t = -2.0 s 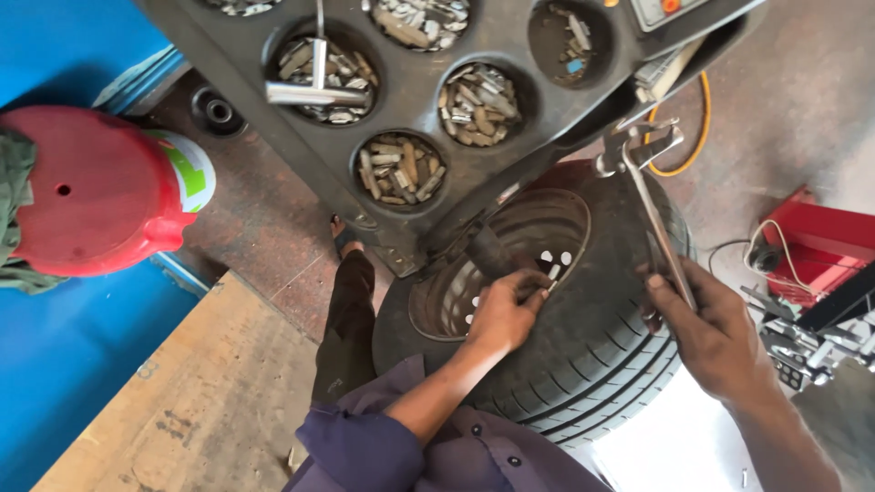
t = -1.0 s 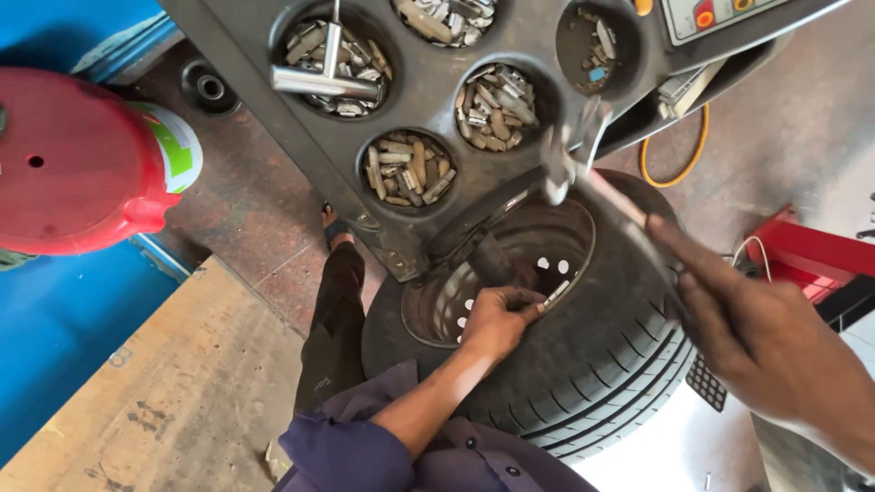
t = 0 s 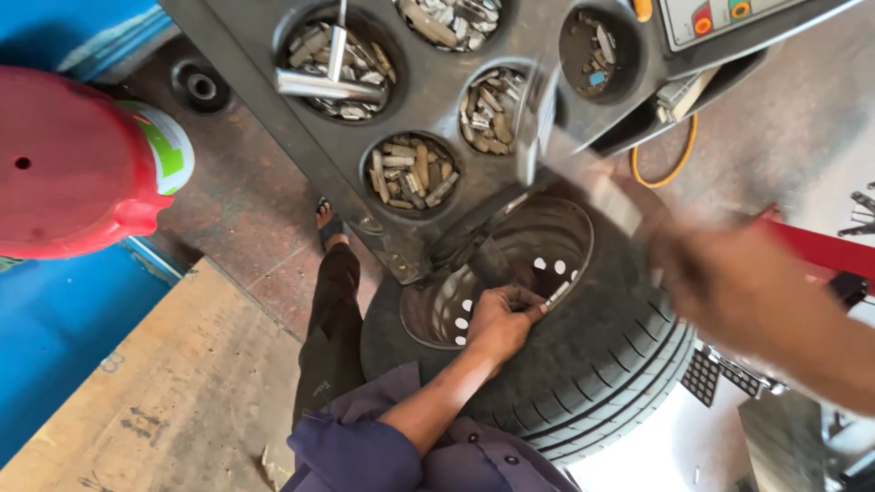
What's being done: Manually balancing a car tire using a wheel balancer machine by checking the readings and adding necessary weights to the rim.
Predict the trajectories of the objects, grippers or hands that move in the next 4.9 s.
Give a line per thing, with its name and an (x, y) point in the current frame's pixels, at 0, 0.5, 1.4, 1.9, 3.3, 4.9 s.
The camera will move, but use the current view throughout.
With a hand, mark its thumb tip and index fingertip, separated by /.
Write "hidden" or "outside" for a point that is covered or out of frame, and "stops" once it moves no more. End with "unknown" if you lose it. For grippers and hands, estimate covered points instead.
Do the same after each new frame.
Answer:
car tire on steel rim: (544, 314) (544, 314) (544, 314) (544, 314) (645, 376) hidden
metal wheel weight hammer pliers: (602, 184) (600, 277) (606, 275) (618, 209) outside hidden
long silver wheel weight: (558, 294) (546, 289) (553, 297) (562, 298) (708, 376) hidden
left hand: (546, 307)/(546, 302) (537, 300)/(537, 296) (545, 307)/(543, 302) (542, 310)/(541, 304) (591, 53)/outside unknown
right hand: (655, 267)/(635, 218) (653, 280)/(623, 254) (665, 318)/(619, 269) (693, 276)/(672, 244) (768, 435)/(874, 411) unknown

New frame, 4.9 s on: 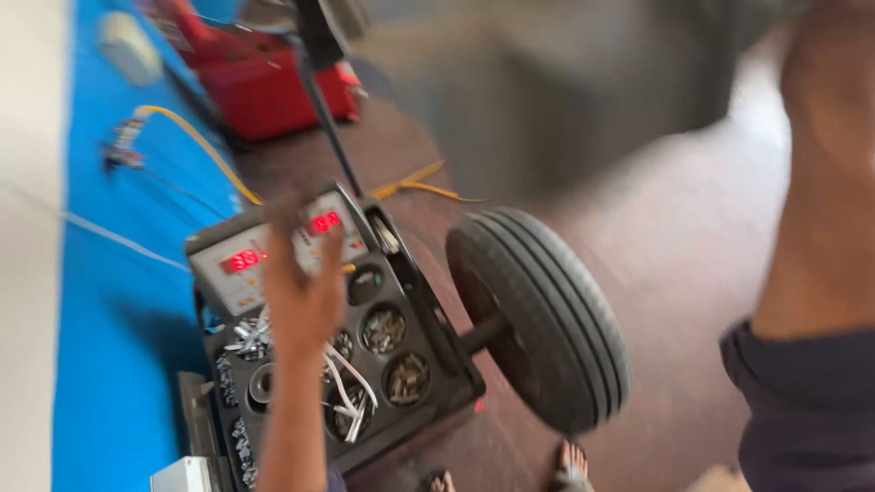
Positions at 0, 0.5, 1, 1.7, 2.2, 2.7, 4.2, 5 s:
dark gray balancer hood: (561, 82) (506, 333) (564, 305) (513, 224) (542, 216) (571, 229) (550, 225) (582, 187)
left hand: (337, 229)/(304, 194) (472, 216)/(451, 149) (514, 378)/(512, 305) (501, 395)/(502, 330) (527, 378)/(521, 303) (600, 363)/(611, 278) (592, 356)/(599, 287) (598, 316)/(608, 262)

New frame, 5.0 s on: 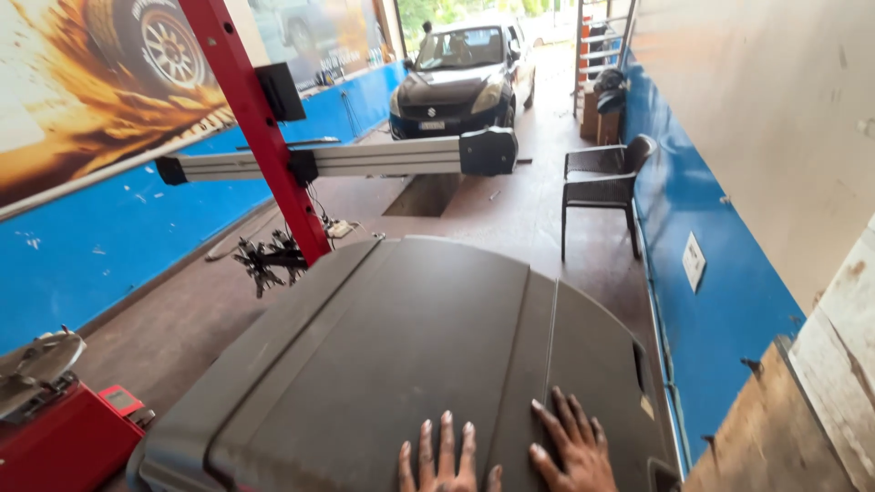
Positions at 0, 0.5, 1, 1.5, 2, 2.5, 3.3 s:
dark gray balancer hood: (410, 383) (429, 385) (439, 370) (437, 368) (434, 369) (395, 401) (428, 417)
left hand: (492, 469)/(466, 422) (498, 472)/(468, 410) (522, 474)/(470, 414) (500, 465)/(469, 419) (490, 463)/(464, 419) (501, 471)/(449, 423) outside/(463, 467)
right hand: (533, 452)/(538, 405) (543, 462)/(545, 412) (547, 449)/(540, 402) (563, 455)/(552, 411) (583, 473)/(568, 429) outside/(574, 471) outside

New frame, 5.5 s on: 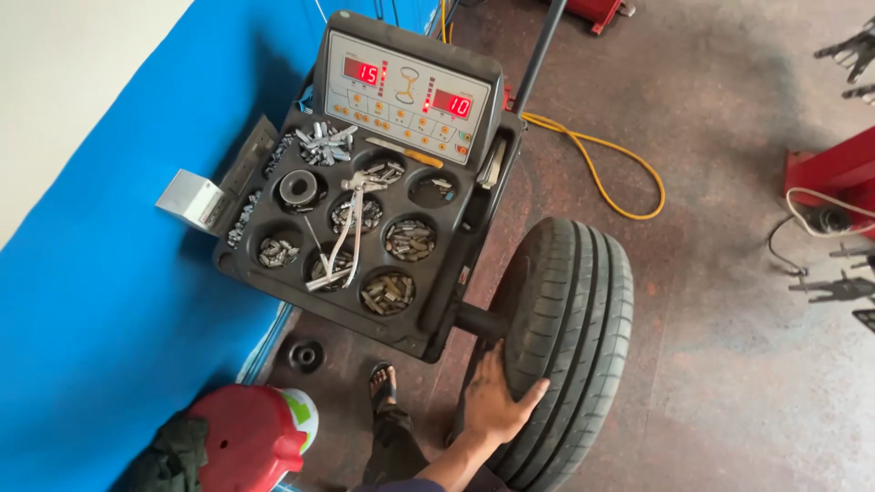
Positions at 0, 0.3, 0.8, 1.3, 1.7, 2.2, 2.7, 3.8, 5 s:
car tire on steel rim: (554, 348) (558, 352) (558, 354) (554, 357) (558, 351) (556, 352) (552, 329) (529, 299) (529, 299)
metal wheel weight hammer pliers: (351, 225) (351, 225) (351, 225) (351, 225) (351, 225) (351, 225) (351, 202) (447, 319) (427, 331)
left hand: (545, 384)/(494, 343) (547, 383)/(494, 343) (578, 312)/(531, 276) (573, 321)/(530, 282) (572, 324)/(530, 283) (563, 323)/(523, 284) (375, 225)/(353, 215) (383, 315)/(390, 307) (375, 284)/(385, 287)
right hand: (809, 174)/(834, 144) (715, 242)/(727, 221) (594, 323)/(619, 294) (595, 318)/(618, 292) (595, 320)/(619, 293) (596, 318)/(620, 291) (529, 324)/(555, 295) (434, 368)/(425, 379) (417, 377)/(408, 392)

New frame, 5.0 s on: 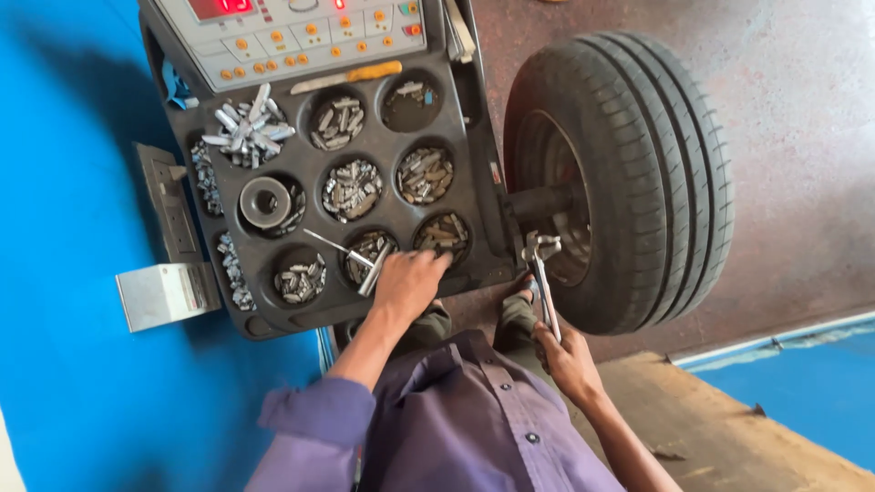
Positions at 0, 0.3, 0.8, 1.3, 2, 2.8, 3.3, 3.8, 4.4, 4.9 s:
metal wheel weight hammer pliers: (543, 290) (547, 291) (554, 304) (515, 294) (488, 277) (500, 275) (512, 276) (529, 277) (780, 220) (798, 265)
small clip-on wheel weight: hidden hidden hidden (459, 271) (470, 266) (488, 273) (502, 273) (521, 280) (666, 211) (779, 163)
left hand: (431, 260)/(441, 254) (435, 262)/(431, 269) (440, 257)/(448, 250) (458, 271)/(466, 264) (466, 266)/(472, 258) (490, 270)/(495, 267) (504, 272)/(509, 270) (522, 275)/(524, 273) (665, 214)/(667, 203) (785, 155)/(777, 162)
right hand: (538, 326)/(536, 343) (541, 327)/(539, 346) (544, 338)/(542, 362) (505, 338)/(528, 300) (493, 320)/(491, 306) (505, 321)/(506, 289) (498, 315)/(502, 298) (521, 315)/(520, 313) (697, 280)/(697, 243) (731, 307)/(730, 287)

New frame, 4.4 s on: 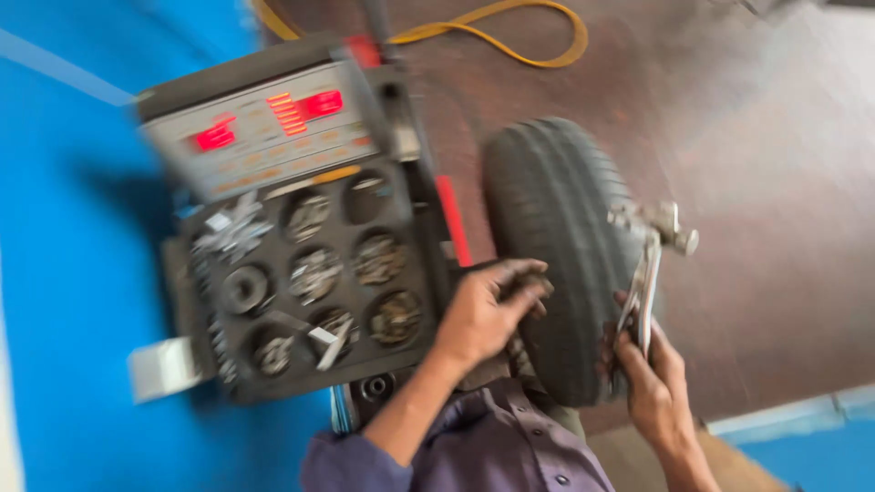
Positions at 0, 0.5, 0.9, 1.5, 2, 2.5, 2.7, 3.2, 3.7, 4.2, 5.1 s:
car tire on steel rim: (563, 260) (563, 260) (563, 260) (563, 260) (563, 260) (563, 260) (563, 260) (618, 225) (629, 232) (633, 246) (555, 280)
metal wheel weight hammer pliers: (645, 280) (714, 313) (710, 302) (682, 273) (642, 251) (630, 261) (696, 256) (685, 233) (674, 246) (831, 189) (701, 162)
small clip-on wheel weight: (543, 284) (674, 209) (653, 221) (574, 240) (573, 233) (570, 232) hidden hidden hidden hidden hidden
left hand: (540, 288)/(545, 275) (674, 201)/(677, 207) (659, 218)/(652, 222) (575, 236)/(572, 241) (578, 233)/(577, 223) (578, 228)/(576, 218) (576, 217)/(577, 203) (604, 173)/(599, 163) (607, 183)/(598, 161) (596, 246)/(524, 235) (583, 252)/(509, 253)
right hand: (617, 340)/(617, 300) (705, 352)/(705, 329) (697, 339)/(703, 319) (673, 298)/(676, 288) (655, 278)/(646, 261) (650, 296)/(629, 274) (682, 271)/(695, 266) (682, 265)/(703, 229) (678, 274)/(674, 252) (799, 245)/(845, 204) (685, 211)/(693, 210)

